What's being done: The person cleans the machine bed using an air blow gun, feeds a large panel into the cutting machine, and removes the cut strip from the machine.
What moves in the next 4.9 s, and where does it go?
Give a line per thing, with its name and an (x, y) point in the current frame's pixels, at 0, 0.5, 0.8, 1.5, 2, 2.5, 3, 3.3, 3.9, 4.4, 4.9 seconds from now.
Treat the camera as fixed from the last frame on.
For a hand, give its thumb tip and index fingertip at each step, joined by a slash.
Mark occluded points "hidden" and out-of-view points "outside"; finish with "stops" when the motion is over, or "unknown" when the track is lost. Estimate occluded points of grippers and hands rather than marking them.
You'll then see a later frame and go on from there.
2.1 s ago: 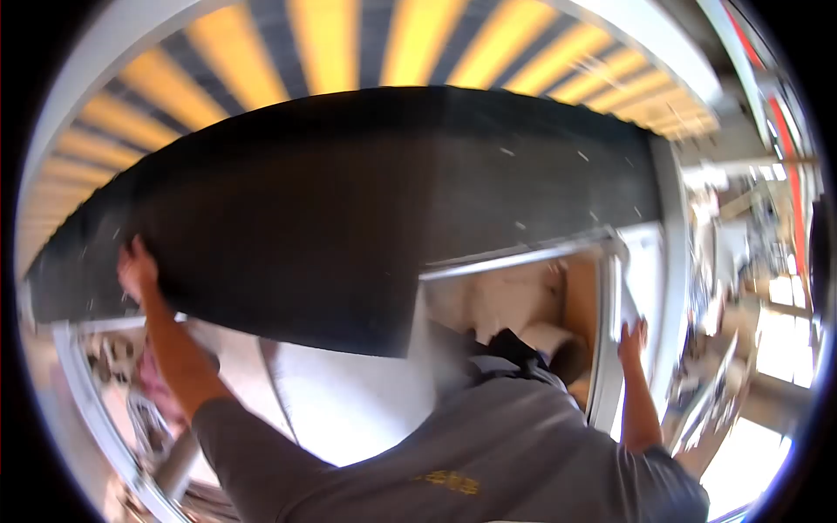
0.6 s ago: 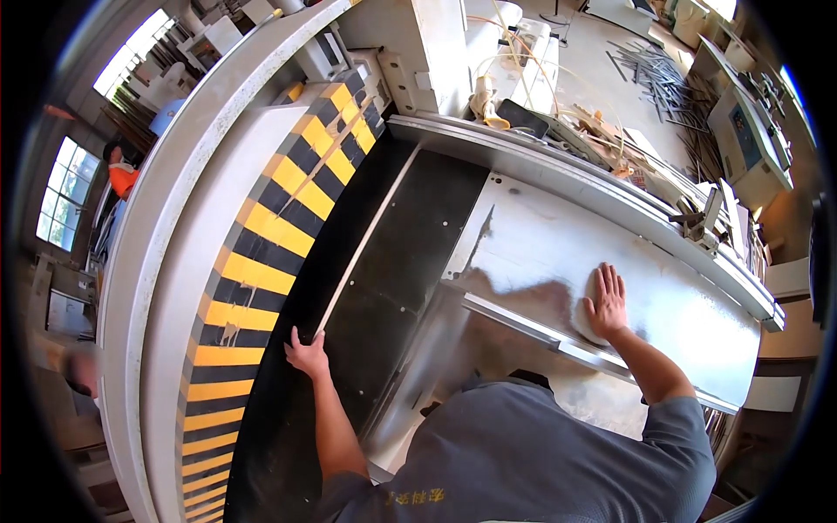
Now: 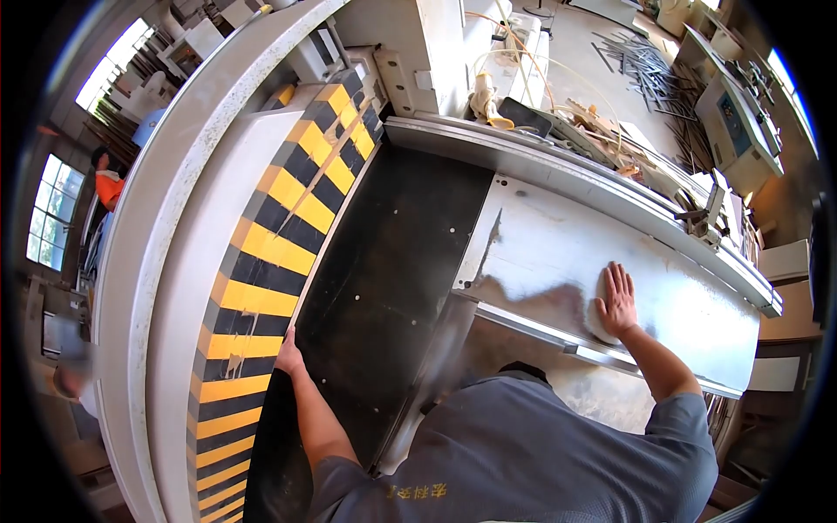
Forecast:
large black panel with pale edge: (332, 231) (332, 231) (331, 235) (330, 248) (322, 250) stops
left hand: (293, 324)/(284, 340) (290, 325)/(284, 339) (292, 324)/(282, 339) (287, 349)/(283, 351) (290, 363)/(290, 362) (351, 446)/(340, 445) (357, 484)/(341, 485) stops

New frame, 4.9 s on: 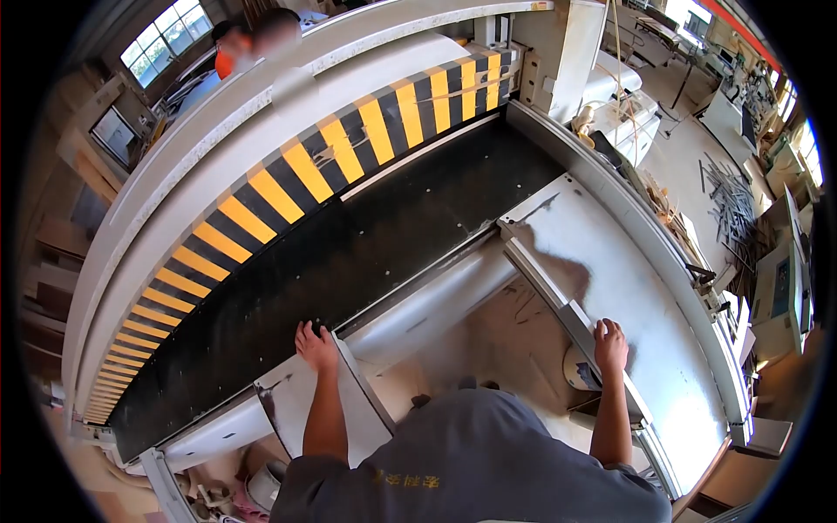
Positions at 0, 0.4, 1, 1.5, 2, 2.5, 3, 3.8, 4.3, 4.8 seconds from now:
left hand: (322, 329)/(308, 322) (322, 329)/(308, 322) (322, 329)/(308, 322) (322, 329)/(308, 322) (312, 326)/(298, 319) (299, 323)/(285, 315) (297, 319)/(282, 312) (299, 319)/(284, 309) (294, 317)/(275, 307) (297, 318)/(280, 311)
right hand: (601, 324)/(605, 322) (601, 323)/(606, 321) (601, 323)/(606, 323) (601, 323)/(605, 323) (609, 321)/(613, 322) (617, 317)/(620, 317) (620, 314)/(624, 313) unknown

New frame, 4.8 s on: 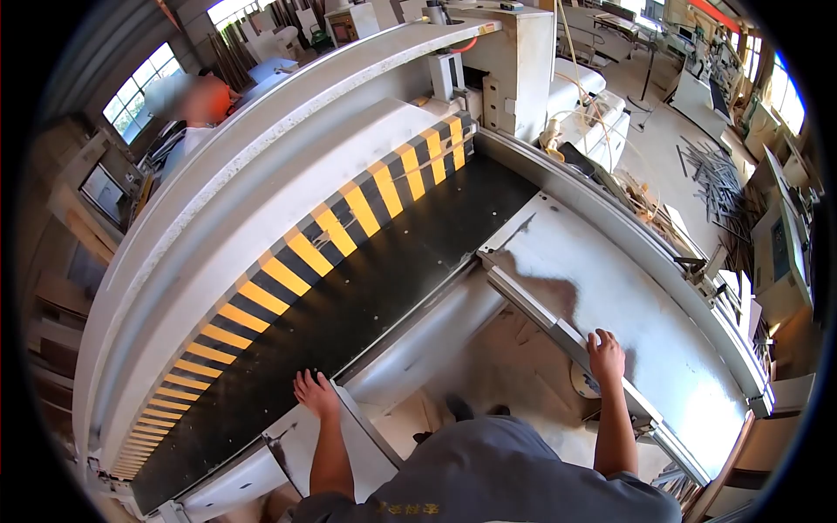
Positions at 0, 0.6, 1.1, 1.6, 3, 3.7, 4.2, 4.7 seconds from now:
long narrow cut strip: hidden hidden hidden hidden hidden hidden (414, 214) (464, 273)
left hand: (321, 375)/(305, 371) (325, 377)/(307, 370) (318, 375)/(302, 370) (324, 376)/(305, 369) (375, 282)/(367, 268) (393, 235)/(381, 223) (394, 248)/(376, 237) (438, 363)/(433, 353)
right hand: (593, 336)/(599, 332) (592, 337)/(599, 334) (591, 338)/(597, 334) (591, 337)/(595, 335) (585, 334)/(587, 333) (584, 335)/(588, 335) (584, 338)/(587, 338) (543, 344)/(542, 325)

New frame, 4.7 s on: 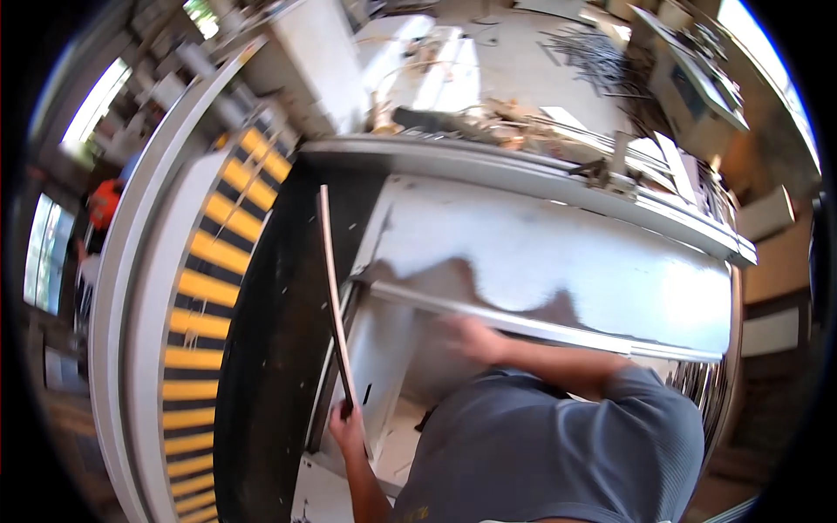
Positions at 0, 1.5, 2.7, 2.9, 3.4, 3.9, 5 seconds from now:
left hand: (356, 407)/(347, 398) (390, 491)/(373, 494) outside outside (410, 513)/(391, 520) (341, 479)/(324, 481) (305, 485)/(294, 495)
right hand: (442, 350)/(432, 326) (550, 338)/(545, 312) (579, 358)/(573, 325) (577, 358)/(571, 324) (570, 359)/(569, 322) (534, 345)/(537, 306) (400, 274)/(409, 234)

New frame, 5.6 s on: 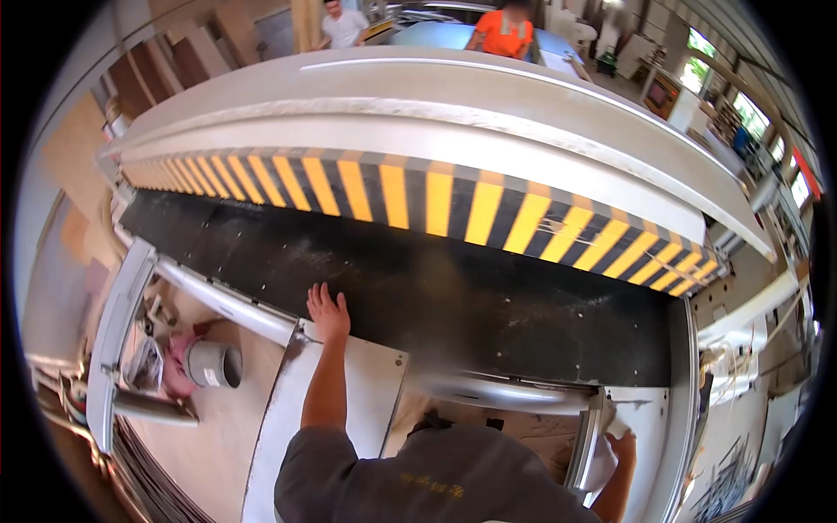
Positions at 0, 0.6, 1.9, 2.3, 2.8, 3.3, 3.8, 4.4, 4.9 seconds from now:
large black panel with pale edge: hidden hidden hidden hidden (149, 232) (149, 232) (214, 224) (366, 246) (615, 309)
left hand: (340, 295)/(324, 284) (338, 291)/(323, 281) (286, 273)/(269, 263) (263, 277)/(247, 269) (280, 299)/(264, 290) (268, 283)/(251, 274) (267, 252)/(251, 245) (286, 236)/(271, 236) (424, 268)/(396, 269)
right hand: (605, 435)/(628, 429) (601, 429)/(623, 429) (598, 429)/(627, 427) (599, 429)/(627, 427) (600, 429)/(627, 428) (600, 429)/(627, 428) (607, 429)/(624, 431) (609, 448)/(614, 441) (634, 436)/(650, 439)

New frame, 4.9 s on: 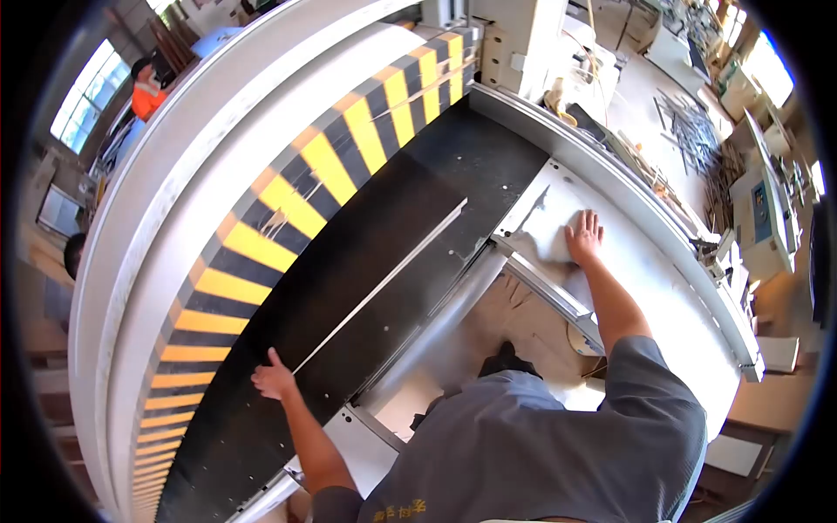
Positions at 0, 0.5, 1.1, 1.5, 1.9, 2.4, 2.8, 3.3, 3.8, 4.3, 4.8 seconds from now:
large black panel with pale edge: (343, 264) (435, 152) (439, 138) (402, 150) (397, 150) (397, 140) (398, 145) (400, 150) (402, 154) (399, 155) (392, 162)
left hand: (270, 349)/(264, 372) (318, 255)/(304, 278) (349, 257)/(322, 250) (350, 259)/(323, 252) (345, 256)/(320, 249) (330, 238)/(311, 239) (325, 240)/(308, 243) (325, 232)/(310, 236) (323, 236)/(309, 251) (327, 249)/(315, 250) (358, 303)/(350, 296)

